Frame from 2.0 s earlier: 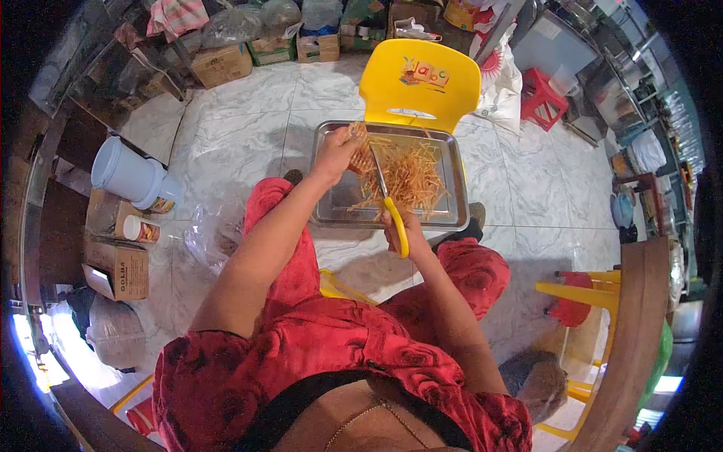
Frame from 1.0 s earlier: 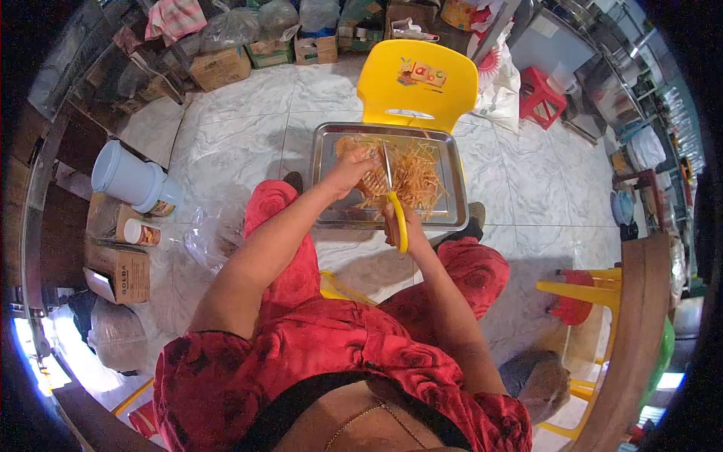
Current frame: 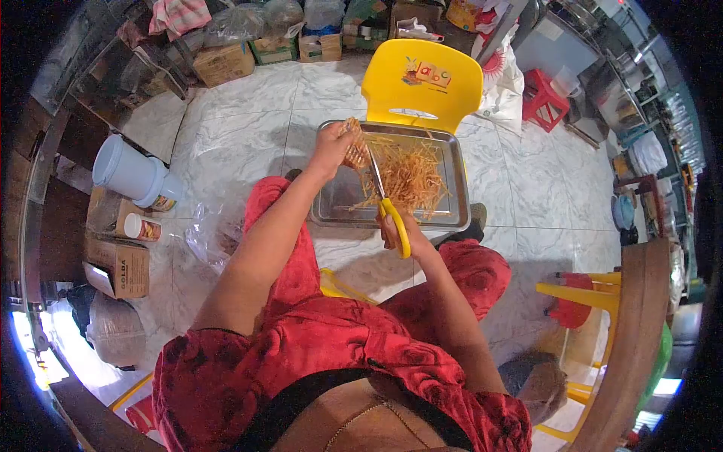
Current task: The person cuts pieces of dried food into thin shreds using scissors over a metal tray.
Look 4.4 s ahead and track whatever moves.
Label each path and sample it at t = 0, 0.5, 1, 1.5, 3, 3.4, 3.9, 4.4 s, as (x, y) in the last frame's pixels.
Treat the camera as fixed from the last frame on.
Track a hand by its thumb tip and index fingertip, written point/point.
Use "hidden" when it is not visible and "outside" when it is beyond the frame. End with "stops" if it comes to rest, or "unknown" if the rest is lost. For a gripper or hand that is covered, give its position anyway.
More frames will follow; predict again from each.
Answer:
ridged piece of dried food: (356, 145) (359, 146) (365, 154) (370, 164) (357, 143) (358, 148) (360, 150) (366, 158)
left hand: (354, 131)/(358, 128) (358, 134)/(361, 129) (366, 141)/(371, 135) (372, 150)/(378, 145) (355, 129)/(360, 126) (358, 132)/(361, 131) (361, 135)/(365, 132) (370, 144)/(374, 140)

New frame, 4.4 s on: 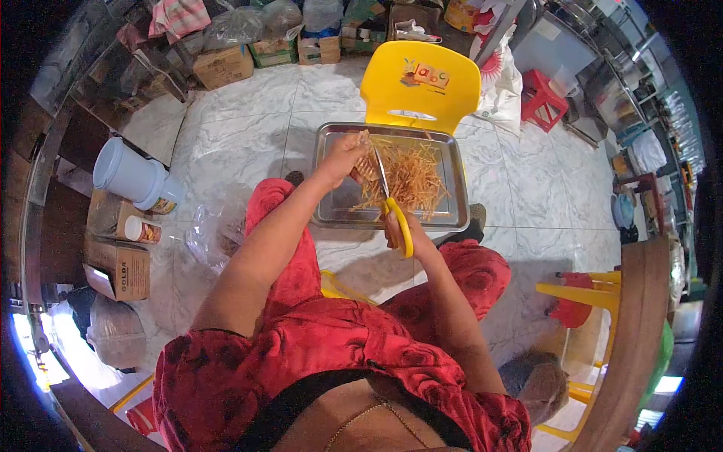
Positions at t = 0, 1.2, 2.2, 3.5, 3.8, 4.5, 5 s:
ridged piece of dried food: (365, 159) (382, 173) (362, 144) (367, 152) (368, 156) (373, 160) (376, 162)
left hand: (369, 146)/(373, 142) (385, 155)/(389, 152) (360, 128)/(365, 127) (365, 136)/(368, 128) (368, 139)/(373, 136) (375, 143)/(379, 141) (379, 147)/(383, 145)

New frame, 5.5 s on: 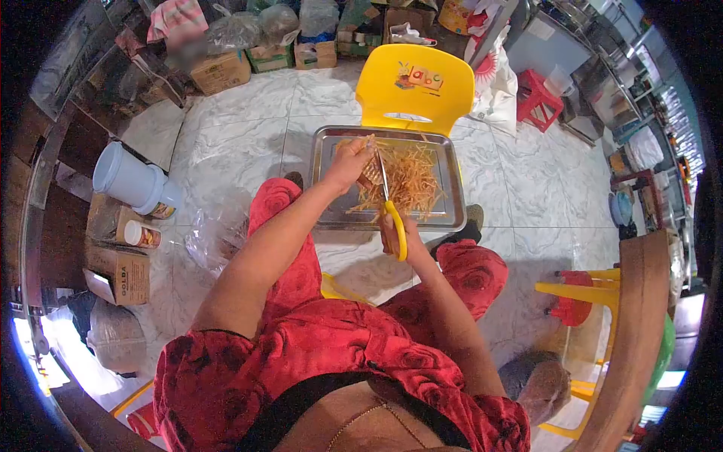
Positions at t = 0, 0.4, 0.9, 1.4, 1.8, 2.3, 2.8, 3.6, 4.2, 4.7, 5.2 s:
ridged piece of dried food: (372, 166) (374, 171) (380, 178) (380, 176) (357, 147) (360, 151) (362, 154) (367, 160) (370, 167) (371, 166) (377, 176)
left hand: (373, 148)/(378, 146) (376, 154)/(381, 148) (381, 162)/(386, 156) (381, 157)/(384, 152) (355, 132)/(360, 132) (359, 136)/(363, 131) (360, 137)/(363, 131) (367, 143)/(373, 144) (371, 151)/(375, 151) (372, 150)/(377, 153) (375, 159)/(379, 161)
right hand: (384, 214)/(382, 222) (386, 211)/(385, 222) (387, 207)/(384, 214) (390, 204)/(386, 211) (385, 219)/(380, 220) (384, 217)/(379, 219) (383, 218)/(384, 218) (384, 216)/(384, 219) (385, 216)/(383, 215) (385, 213)/(383, 215) (386, 212)/(382, 207)

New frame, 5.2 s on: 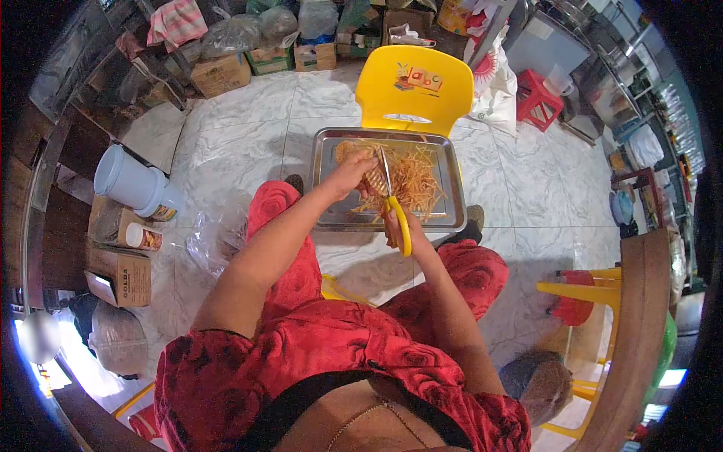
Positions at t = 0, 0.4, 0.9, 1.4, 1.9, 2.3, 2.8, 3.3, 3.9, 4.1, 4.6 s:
ridged piece of dried food: (377, 177) (377, 175) (382, 183) (358, 148) (360, 153) (361, 154) (367, 161) (368, 161) (372, 172) (373, 172) (377, 178)
left hand: (375, 160)/(379, 162) (377, 158)/(382, 160) (384, 167)/(389, 168) (355, 134)/(360, 133) (360, 138)/(364, 134) (359, 139)/(363, 139) (368, 146)/(372, 148) (367, 148)/(373, 148) (373, 156)/(376, 161) (374, 156)/(378, 160) (379, 161)/(381, 164)

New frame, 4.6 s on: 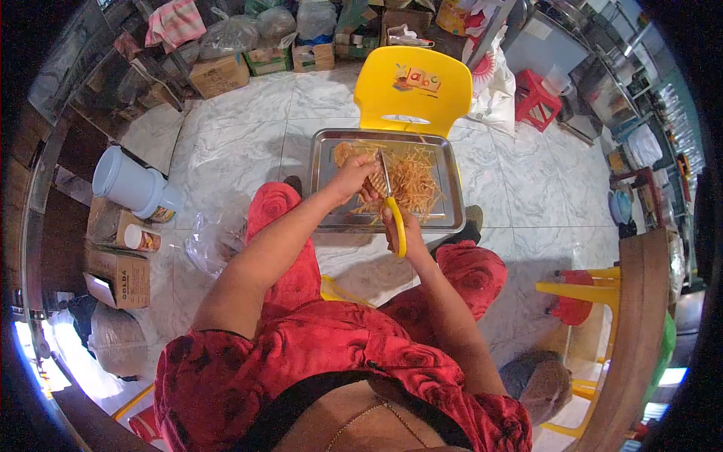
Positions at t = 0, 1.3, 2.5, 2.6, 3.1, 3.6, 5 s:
ridged piece of dried food: (376, 180) (355, 144) (359, 148) (358, 147) (367, 158) (373, 171) (371, 177)
left hand: (378, 162)/(380, 165) (356, 143)/(361, 139) (360, 144)/(363, 142) (359, 143)/(363, 142) (367, 154)/(373, 154) (373, 162)/(376, 166) (373, 161)/(374, 167)

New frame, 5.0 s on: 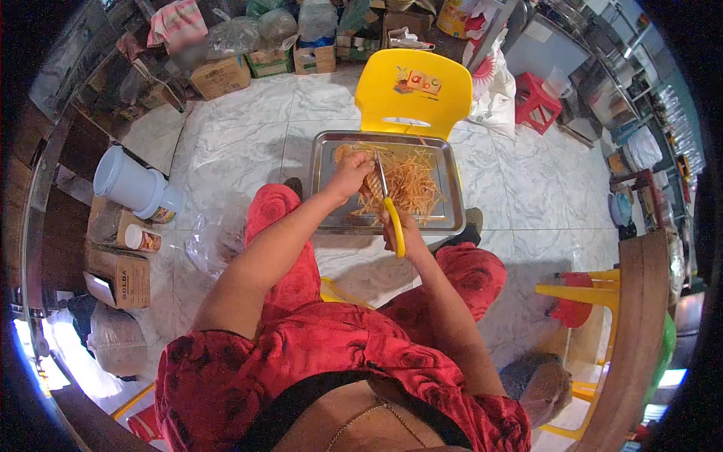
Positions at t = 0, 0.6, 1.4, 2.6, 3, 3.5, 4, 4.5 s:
ridged piece of dried food: (372, 179) (358, 156) (354, 150) (354, 152) (357, 154) (358, 155) (362, 165) (365, 169)
left hand: (373, 162)/(374, 169) (360, 146)/(361, 145) (360, 148)/(357, 141) (358, 145)/(357, 149) (362, 149)/(365, 152) (362, 149)/(367, 151) (366, 156)/(371, 157) (367, 158)/(373, 158)

